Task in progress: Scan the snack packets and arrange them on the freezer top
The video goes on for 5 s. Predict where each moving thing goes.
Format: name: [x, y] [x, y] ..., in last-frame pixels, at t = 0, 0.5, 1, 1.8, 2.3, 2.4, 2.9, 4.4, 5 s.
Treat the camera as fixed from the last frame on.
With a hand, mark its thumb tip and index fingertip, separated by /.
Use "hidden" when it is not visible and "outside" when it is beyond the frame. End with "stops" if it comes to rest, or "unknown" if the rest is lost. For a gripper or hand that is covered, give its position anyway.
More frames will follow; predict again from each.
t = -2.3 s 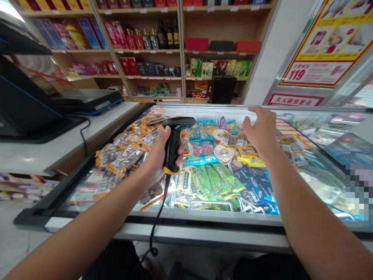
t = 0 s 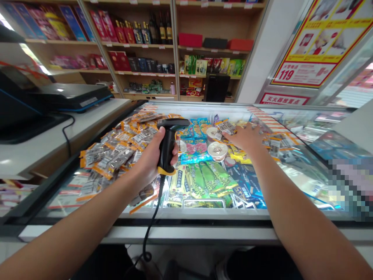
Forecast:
black and yellow barcode scanner: [168, 141] [168, 141] [169, 141] [149, 128] [175, 150] [178, 152] [180, 149] [164, 137] [170, 143]
orange-edged clear snack packet: [226, 129] [243, 124] [241, 126] hidden hidden hidden hidden hidden hidden
orange-edged clear snack packet: hidden hidden hidden [178, 146] [203, 124] [206, 124] hidden [201, 133] [202, 132]
left hand: [165, 124]/[177, 140] [164, 124]/[177, 140] [165, 124]/[176, 141] [138, 110]/[159, 127] [178, 135]/[181, 154] [183, 141]/[185, 158] [182, 140]/[182, 158] [159, 120]/[175, 139] [171, 129]/[181, 144]
right hand: [224, 132]/[238, 128] [242, 123]/[252, 118] [217, 136]/[217, 129] [171, 150]/[179, 143] [202, 131]/[209, 126] [206, 129]/[212, 124] unknown

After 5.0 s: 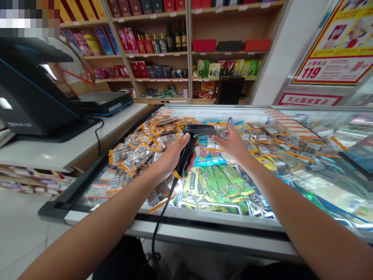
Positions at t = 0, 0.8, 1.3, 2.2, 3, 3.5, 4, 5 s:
black and yellow barcode scanner: [189, 145] [164, 126] [162, 127] [194, 155] [165, 129] [173, 136] [204, 167] [204, 165]
orange-edged clear snack packet: hidden [176, 163] [177, 168] [228, 133] hidden hidden hidden hidden
orange-edged clear snack packet: hidden hidden hidden hidden [208, 131] [200, 129] [236, 134] [236, 133]
left hand: [190, 132]/[198, 146] [155, 108]/[175, 125] [154, 110]/[176, 121] [200, 146]/[198, 166] [159, 112]/[170, 127] [173, 122]/[182, 136] [213, 156]/[206, 177] [209, 156]/[205, 176]
right hand: [213, 135]/[217, 131] [181, 162]/[176, 153] [183, 160]/[182, 161] [231, 127]/[234, 127] [210, 127]/[210, 121] [202, 130]/[206, 121] [235, 134]/[236, 125] [235, 133]/[236, 124]

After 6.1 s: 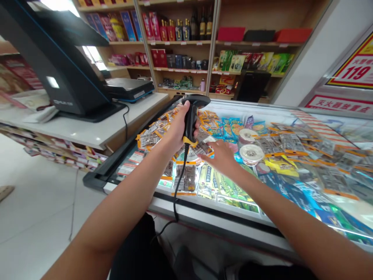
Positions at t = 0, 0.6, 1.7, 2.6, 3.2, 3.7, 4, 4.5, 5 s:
black and yellow barcode scanner: [191, 115] [204, 123] [212, 127] [202, 123] [223, 141] [221, 135] [201, 120] [185, 111] [192, 115]
orange-edged clear snack packet: [202, 146] [258, 134] [305, 121] hidden hidden hidden hidden hidden hidden
orange-edged clear snack packet: hidden [213, 148] [213, 148] [214, 147] [250, 136] hidden hidden hidden hidden
orange-edged clear snack packet: [186, 178] [186, 178] [186, 178] [186, 178] [186, 178] [186, 178] [186, 178] [185, 178] [209, 154]
left hand: [188, 98]/[204, 112] [205, 106]/[216, 123] [211, 109]/[222, 126] [202, 105]/[211, 121] [229, 132]/[231, 148] [224, 124]/[227, 142] [200, 102]/[209, 120] [182, 90]/[200, 110] [190, 94]/[205, 114]
right hand: [200, 156]/[207, 147] [255, 144]/[254, 141] [310, 123]/[317, 129] [209, 152]/[218, 140] [243, 141]/[250, 128] unknown

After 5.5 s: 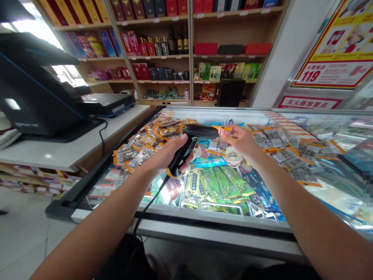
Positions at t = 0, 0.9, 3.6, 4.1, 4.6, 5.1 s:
black and yellow barcode scanner: [185, 145] [187, 144] hidden hidden [215, 149] [218, 164]
orange-edged clear snack packet: hidden hidden [196, 150] [211, 152] [250, 143] [254, 155]
right hand: [220, 135]/[222, 131] [226, 132]/[228, 128] [195, 157]/[187, 149] [199, 154]/[210, 141] [242, 133]/[242, 139] [245, 138]/[253, 149]

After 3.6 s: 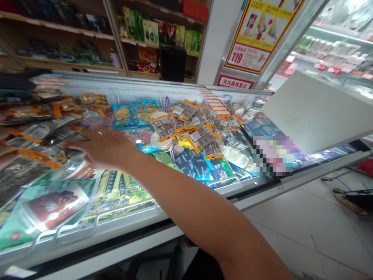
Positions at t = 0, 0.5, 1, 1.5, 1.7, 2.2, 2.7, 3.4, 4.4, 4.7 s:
black and yellow barcode scanner: hidden hidden [58, 146] [59, 174] [59, 175] outside outside outside outside hidden
orange-edged clear snack packet: [65, 146] [98, 146] [140, 127] [147, 142] [148, 143] [168, 140] [157, 147] [157, 147] hidden hidden
orange-edged clear snack packet: hidden hidden hidden hidden hidden hidden outside [91, 140] [157, 110] hidden
right hand: [83, 156]/[65, 144] [89, 150]/[114, 127] [138, 112]/[142, 121] [136, 120]/[154, 134] [137, 123]/[154, 134] [157, 118]/[162, 118] outside [82, 156]/[86, 123] [148, 115]/[159, 89] [147, 110]/[161, 89]

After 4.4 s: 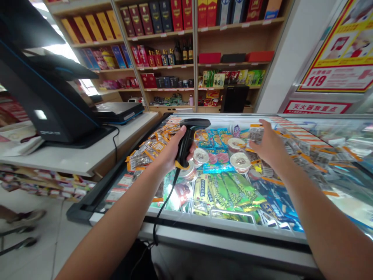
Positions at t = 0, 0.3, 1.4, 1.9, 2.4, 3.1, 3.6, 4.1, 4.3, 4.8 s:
black and yellow barcode scanner: [187, 139] [164, 127] [173, 133] [198, 149] [211, 164] [203, 154] [174, 133] [191, 151] [197, 156] [197, 157]
orange-edged clear snack packet: hidden hidden [197, 151] [229, 145] [235, 140] [251, 148] hidden hidden hidden hidden
orange-edged clear snack packet: hidden hidden hidden hidden hidden hidden [197, 148] [225, 140] [231, 137] [231, 137]
left hand: [185, 124]/[196, 140] [158, 110]/[175, 125] [169, 116]/[182, 131] [199, 136]/[207, 151] [217, 153]/[218, 172] [206, 139]/[211, 157] [172, 120]/[183, 132] [194, 139]/[196, 157] [200, 147]/[204, 163] [202, 148]/[203, 165]
right hand: [248, 141]/[259, 123] [249, 137]/[262, 123] [196, 153]/[200, 145] [231, 148]/[229, 142] [236, 140]/[240, 141] [250, 145]/[259, 131] [197, 150]/[204, 147] [222, 140]/[227, 135] [228, 137]/[233, 133] [229, 138]/[234, 134]

